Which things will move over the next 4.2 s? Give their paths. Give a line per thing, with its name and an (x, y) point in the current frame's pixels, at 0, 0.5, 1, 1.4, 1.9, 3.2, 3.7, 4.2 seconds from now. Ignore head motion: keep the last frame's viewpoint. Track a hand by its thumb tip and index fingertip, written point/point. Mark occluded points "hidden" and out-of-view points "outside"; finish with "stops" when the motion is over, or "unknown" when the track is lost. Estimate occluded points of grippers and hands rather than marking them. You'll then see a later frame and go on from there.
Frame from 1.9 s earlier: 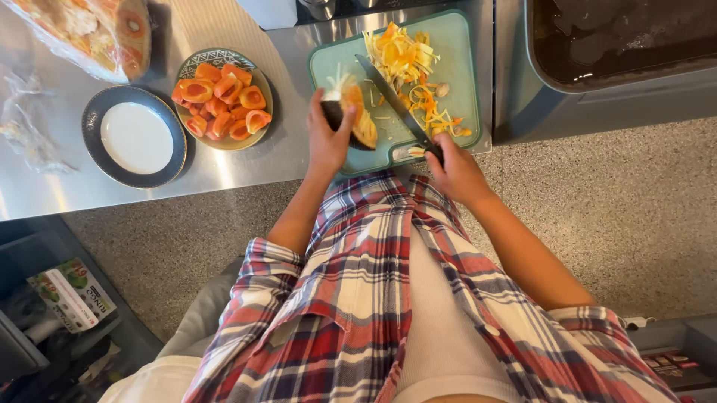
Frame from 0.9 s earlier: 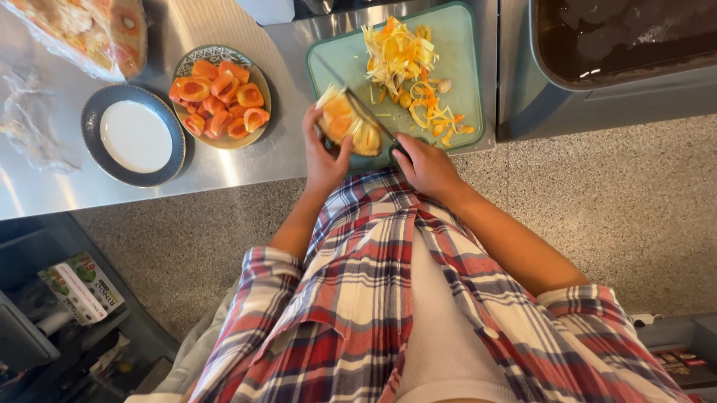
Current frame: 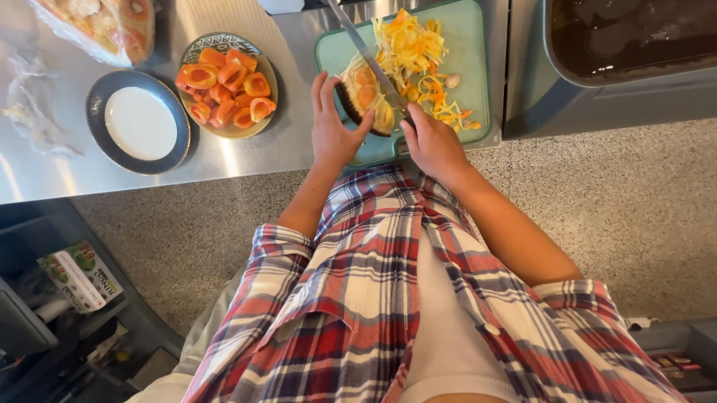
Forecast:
black-handled kitchen knife: (372, 62) (366, 64) (362, 69) (358, 68) (363, 71) (366, 73) (378, 80) (400, 113)
right hand: (402, 125)/(409, 105) (398, 123)/(402, 105) (398, 126)/(402, 108) (395, 124)/(400, 110) (397, 128)/(404, 114) (395, 121)/(401, 100) (403, 135)/(412, 116) (419, 154)/(426, 134)

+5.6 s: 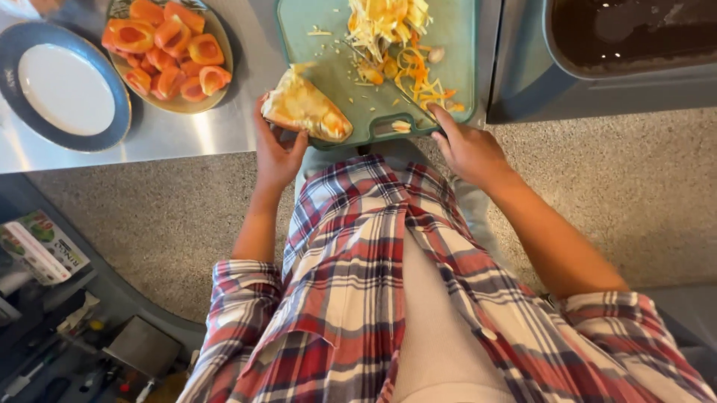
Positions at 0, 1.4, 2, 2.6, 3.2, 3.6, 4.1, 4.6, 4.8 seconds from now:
black-handled kitchen knife: (406, 95) (362, 63) (358, 67) (359, 71) (362, 73) (359, 77) (392, 94) (423, 77) (406, 78)
unwrapped jackfruit wedge: (305, 109) (350, 86) (349, 88) (345, 83) (345, 82) (340, 82) (332, 76) stops
left hand: (305, 131)/(268, 94) (352, 95)/(316, 62) (351, 96)/(315, 64) (347, 95)/(311, 62) (345, 91)/(311, 57) (339, 91)/(305, 59) (327, 89)/(291, 58) (306, 79)/(297, 64) (319, 64)/(306, 68)
right hand: (434, 137)/(433, 102) (384, 115)/(389, 89) (382, 121)/(388, 97) (385, 125)/(391, 103) (383, 123)/(389, 101) (384, 127)/(389, 101) (428, 142)/(431, 113) (467, 119)/(470, 88) (442, 124)/(443, 96)

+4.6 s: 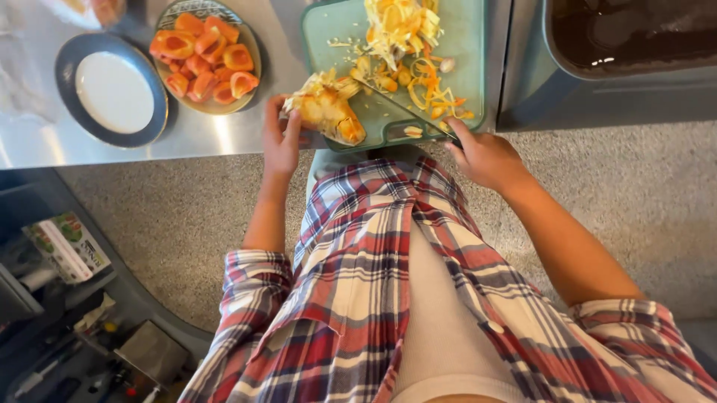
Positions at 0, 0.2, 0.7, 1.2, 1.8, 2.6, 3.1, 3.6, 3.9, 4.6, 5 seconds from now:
black-handled kitchen knife: (406, 110) (390, 111) (364, 110) (371, 105) (331, 67) (322, 74) (327, 71) (331, 76) (332, 79) (335, 79) (336, 83)
unwrapped jackfruit wedge: (326, 110) (323, 110) (316, 115) (294, 80) (316, 92) (311, 100) (311, 100) (316, 104) (315, 103) (325, 108) (315, 111)
left hand: (298, 112)/(291, 99) (311, 99)/(301, 102) (312, 120)/(303, 117) (285, 84)/(275, 70) (308, 75)/(303, 86) (310, 85)/(298, 86) (314, 97)/(305, 77) (316, 84)/(302, 79) (322, 85)/(305, 80) (333, 102)/(311, 85) (315, 122)/(298, 92)
right hand: (448, 147)/(450, 119) (424, 153)/(425, 127) (391, 148)/(398, 120) (392, 144)/(398, 115) (362, 120)/(365, 94) (357, 125)/(360, 105) (360, 121)/(366, 102) (360, 129)/(368, 108) (360, 128)/(371, 110) (355, 119)/(368, 109) (357, 117)/(369, 109)

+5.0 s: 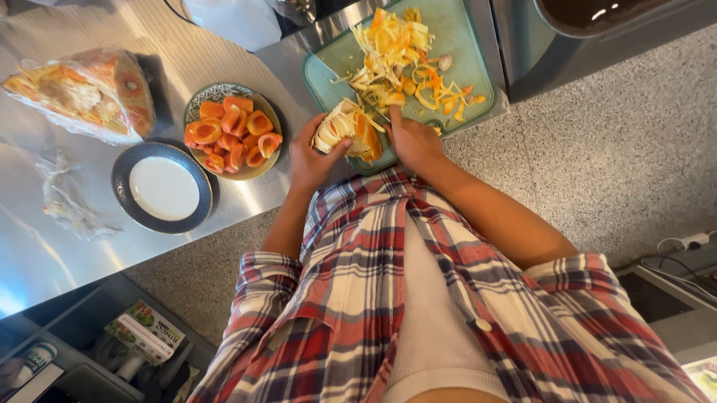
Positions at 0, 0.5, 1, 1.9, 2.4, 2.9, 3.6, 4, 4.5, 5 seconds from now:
black-handled kitchen knife: (361, 100) (365, 81) (357, 108) (357, 105) (354, 108) (380, 80) hidden hidden hidden hidden
unwrapped jackfruit wedge: (347, 131) (312, 119) (337, 118) (349, 120) (325, 114) (277, 85) (340, 91) (339, 93) (337, 95) (346, 89)
left hand: (350, 141)/(328, 117) (296, 120)/(282, 110) (324, 106)/(311, 111) (341, 109)/(329, 110) (316, 118)/(297, 100) (234, 94)/(253, 82) (319, 106)/(302, 86) (305, 103)/(306, 85) (311, 102)/(307, 96) (322, 99)/(315, 90)
right hand: (386, 127)/(396, 117) (397, 123)/(403, 106) (387, 141)/(391, 126) (389, 138)/(395, 127) (381, 138)/(388, 126) (424, 107)/(428, 86) (351, 112)/(360, 57) (366, 102)/(361, 65) (355, 120)/(356, 66) (381, 89)/(399, 65)

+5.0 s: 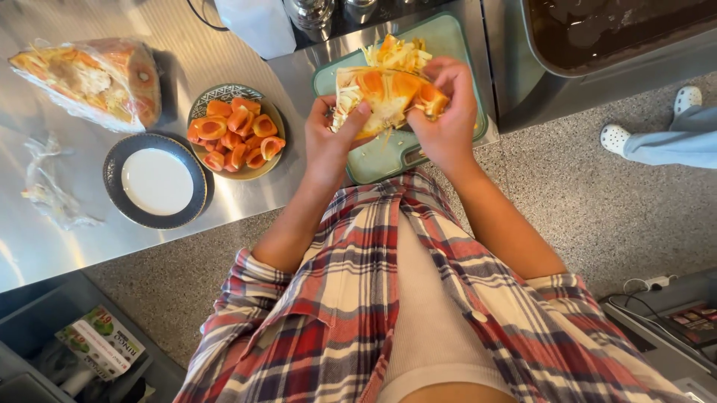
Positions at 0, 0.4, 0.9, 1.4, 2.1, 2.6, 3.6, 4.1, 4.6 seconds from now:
unwrapped jackfruit wedge: (384, 100) (389, 103) (385, 110) (382, 110) (388, 122) (399, 118) (389, 120) (387, 121) (391, 126)
left hand: (363, 106)/(353, 98) (347, 107)/(352, 98) (329, 102)/(361, 94) (369, 114)/(361, 100) (373, 120)/(376, 100) (381, 118)/(377, 93) (399, 144)/(388, 99) (395, 143)/(384, 100) (399, 151)/(386, 103)
right hand: (415, 102)/(436, 82) (434, 102)/(437, 82) (442, 110)/(427, 92) (384, 138)/(398, 81) (399, 135)/(393, 96) (447, 94)/(421, 68) (403, 137)/(404, 90) (405, 132)/(397, 91) (409, 140)/(399, 93)

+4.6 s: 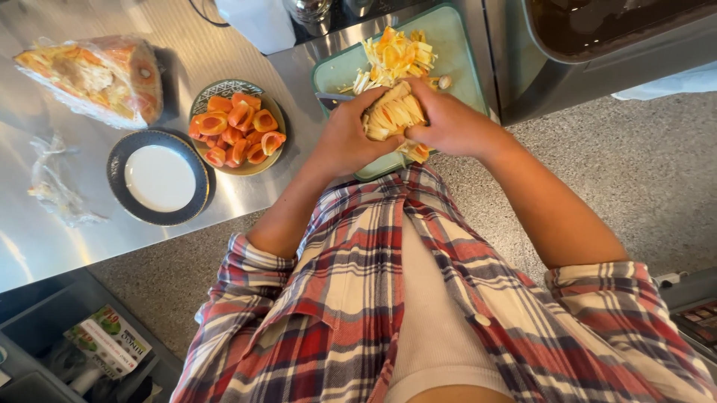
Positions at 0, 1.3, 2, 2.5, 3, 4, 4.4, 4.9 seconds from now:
unwrapped jackfruit wedge: (393, 115) (405, 101) (415, 99) (372, 92) (382, 103) (384, 97) (375, 107) (372, 111)
left hand: (400, 142)/(388, 92) (396, 94)/(389, 70) (386, 93)/(393, 78) (345, 97)/(341, 83) (364, 128)/(351, 116) (391, 105)/(377, 61) (382, 111)/(378, 70) (374, 112)/(376, 83)
right hand: (411, 131)/(402, 81) (410, 101)/(426, 78) (461, 68)/(417, 63) (439, 95)/(424, 86) (403, 110)/(412, 81) (389, 105)/(381, 77) (379, 113)/(376, 108) (382, 114)/(376, 112)

